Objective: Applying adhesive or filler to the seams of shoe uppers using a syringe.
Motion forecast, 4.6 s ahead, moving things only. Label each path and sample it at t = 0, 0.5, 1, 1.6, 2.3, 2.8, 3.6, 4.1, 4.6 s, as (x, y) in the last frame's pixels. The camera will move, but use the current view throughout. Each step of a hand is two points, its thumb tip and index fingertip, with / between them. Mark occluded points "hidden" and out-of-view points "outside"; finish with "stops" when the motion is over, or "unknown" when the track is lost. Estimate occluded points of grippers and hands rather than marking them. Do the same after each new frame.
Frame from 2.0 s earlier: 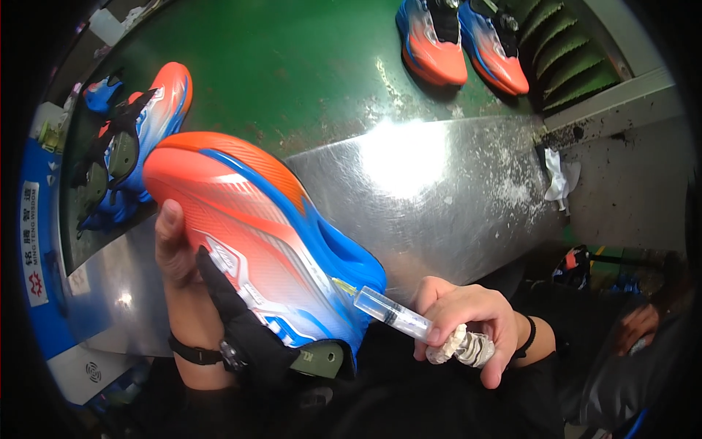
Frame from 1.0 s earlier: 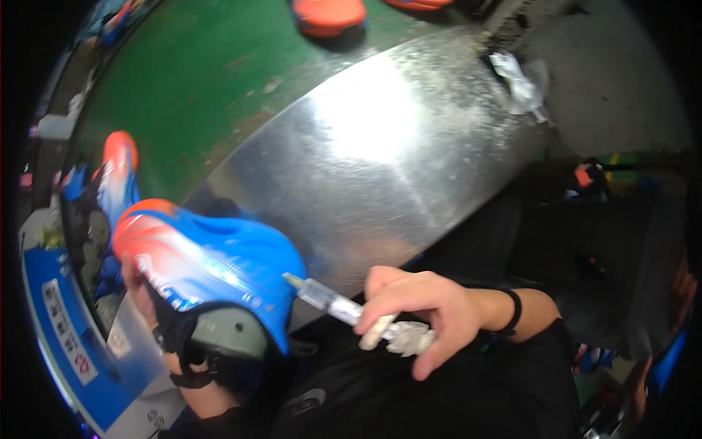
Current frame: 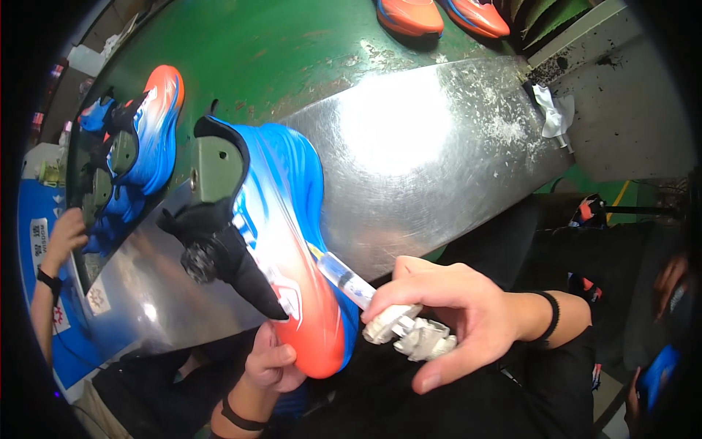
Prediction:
clear syringe with taped plunger: (364, 296) (467, 341) (467, 334) (441, 319) (553, 303) (632, 254) hidden hidden hidden
orange and blue sneaker: (274, 241) (304, 241) (315, 228) (319, 200) (339, 273) (388, 367) outside (585, 34) (585, 34)
orange and blue sneaker: (148, 132) (148, 132) (148, 132) (148, 132) (148, 132) (148, 132) hidden hidden (162, 116)
left hand: (290, 354)/(308, 296) (364, 307)/(391, 265) (391, 264)/(408, 237) (380, 252)/(406, 221) (304, 308)/(346, 279) (258, 337)/(267, 287) (317, 35)/(326, 40) (185, 81)/(186, 67) (126, 158)/(136, 152)
right hand: (412, 387)/(369, 313) outside/(485, 380) (491, 431)/(491, 364) (440, 365)/(441, 346) (533, 350)/(560, 338) (592, 315)/(658, 315) (509, 289)/(524, 264) (546, 303)/(550, 296) unknown

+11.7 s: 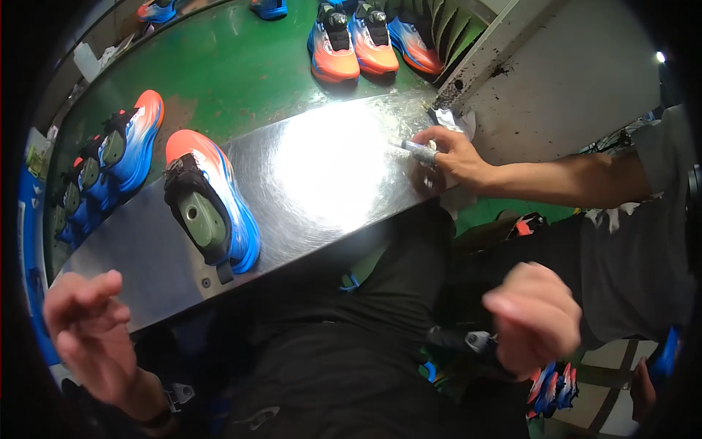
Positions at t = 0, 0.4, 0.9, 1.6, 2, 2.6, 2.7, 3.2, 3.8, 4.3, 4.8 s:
clear syringe with taped plunger: (422, 151) (422, 151) (397, 147) (429, 175) (434, 184) (417, 173) (414, 180) (428, 176) (409, 182) (409, 175) (416, 181)
orange and blue sneaker: (212, 203) (212, 203) (212, 203) (216, 208) (213, 205) (228, 191) (239, 188) (218, 191) stops
left hand: (67, 345)/(67, 285) (107, 256)/(111, 228) (117, 249)/(118, 227) (160, 159)/(169, 158) (182, 147)/(185, 147) (190, 139)/(186, 129) (201, 143)/(192, 134) unknown
right hand: (502, 321)/(515, 316) (412, 194)/(409, 185) (415, 164)/(407, 143) (425, 214)/(425, 178) (429, 213)/(428, 180) (420, 205)/(421, 169) (409, 204)/(413, 174) (423, 209)/(425, 169) (402, 210)/(405, 174) (408, 203)/(409, 167) (420, 215)/(425, 180)

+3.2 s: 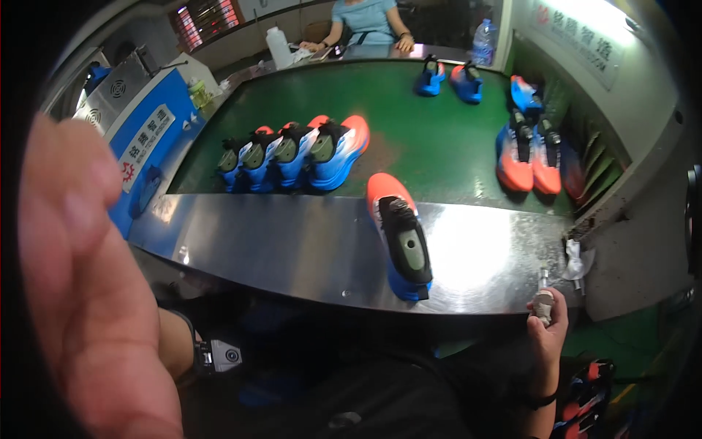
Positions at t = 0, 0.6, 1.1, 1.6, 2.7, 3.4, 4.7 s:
clear syringe with taped plunger: (543, 296) (529, 297) (529, 291) (532, 295) (528, 265) (408, 198) (414, 210)
orange and blue sneaker: (399, 236) (399, 236) (399, 236) (399, 236) (408, 238) (396, 253) (382, 249)
left hand: (85, 201)/(92, 123) (113, 314)/(107, 299) (141, 285)/(135, 248) (275, 229)/(272, 196) (400, 198)/(399, 178) (375, 246)/(380, 196) (362, 236)/(368, 189)
right hand: (529, 320)/(544, 291) (515, 315)/(529, 289) (521, 311)/(534, 285) (524, 324)/(540, 300) (542, 329)/(539, 287) (507, 242)/(452, 221) (499, 271)/(453, 246)

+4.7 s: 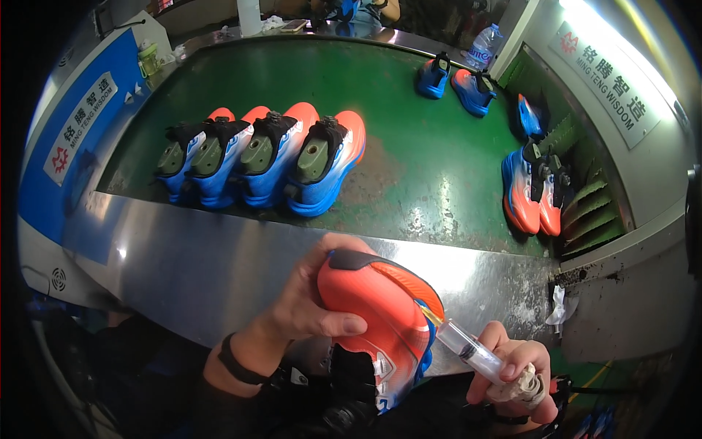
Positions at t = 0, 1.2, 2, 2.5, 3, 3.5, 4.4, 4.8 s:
clear syringe with taped plunger: (483, 359) (452, 386) (442, 390) (415, 374) (413, 365) (416, 406) (475, 436) (470, 434)
orange and blue sneaker: (376, 329) (356, 303) (318, 323) (299, 324) (332, 330) (350, 338) (397, 345) (396, 343)
left hand: (360, 337)/(363, 250) (320, 255)/(340, 222) (257, 239)/(277, 234) (221, 332)/(225, 313) (280, 396)/(287, 358) (330, 420)/(349, 383) (412, 387)/(433, 375) (421, 380)/(439, 371)
right hand: (555, 413)/(503, 373) (507, 431)/(462, 397) outside/(448, 404) (423, 438)/(419, 388) (417, 430)/(412, 379) outside/(422, 423) outside outside

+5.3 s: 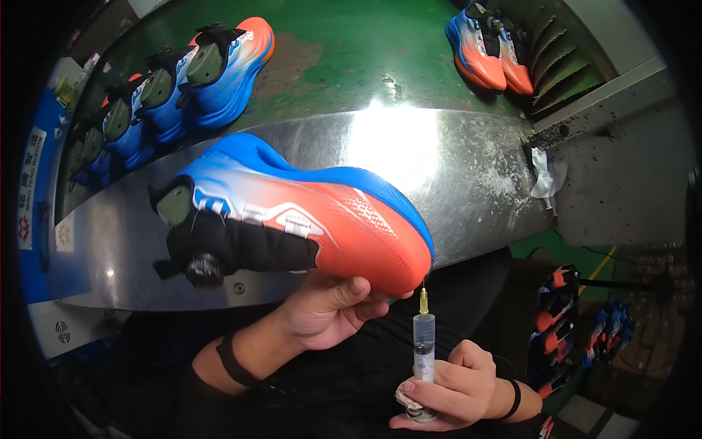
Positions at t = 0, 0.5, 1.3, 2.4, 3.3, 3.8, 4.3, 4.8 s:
clear syringe with taped plunger: (423, 360) (406, 352) (456, 279) (497, 234) (502, 252) (523, 220) (458, 180) (447, 173)
orange and blue sneaker: (296, 219) (297, 214) (296, 180) (430, 45) stops
orange and blue sneaker: (227, 75) (227, 75) (227, 75) (263, 51) (326, 162) (304, 170) (291, 201) (287, 200)
left hand: (359, 280)/(388, 262) (348, 275)/(389, 262) (275, 300)/(277, 233) (225, 53)/(234, 74) (298, 94)/(288, 97) (277, 139)/(275, 71) (279, 236)/(267, 104) (272, 223)/(261, 100)
right hand: (391, 419)/(406, 386) (391, 380)/(389, 373) (430, 330)/(450, 297) (466, 276)/(495, 239) (482, 289)/(499, 245) (606, 313)/(557, 239) (653, 291)/(548, 198) (653, 281)/(510, 197)

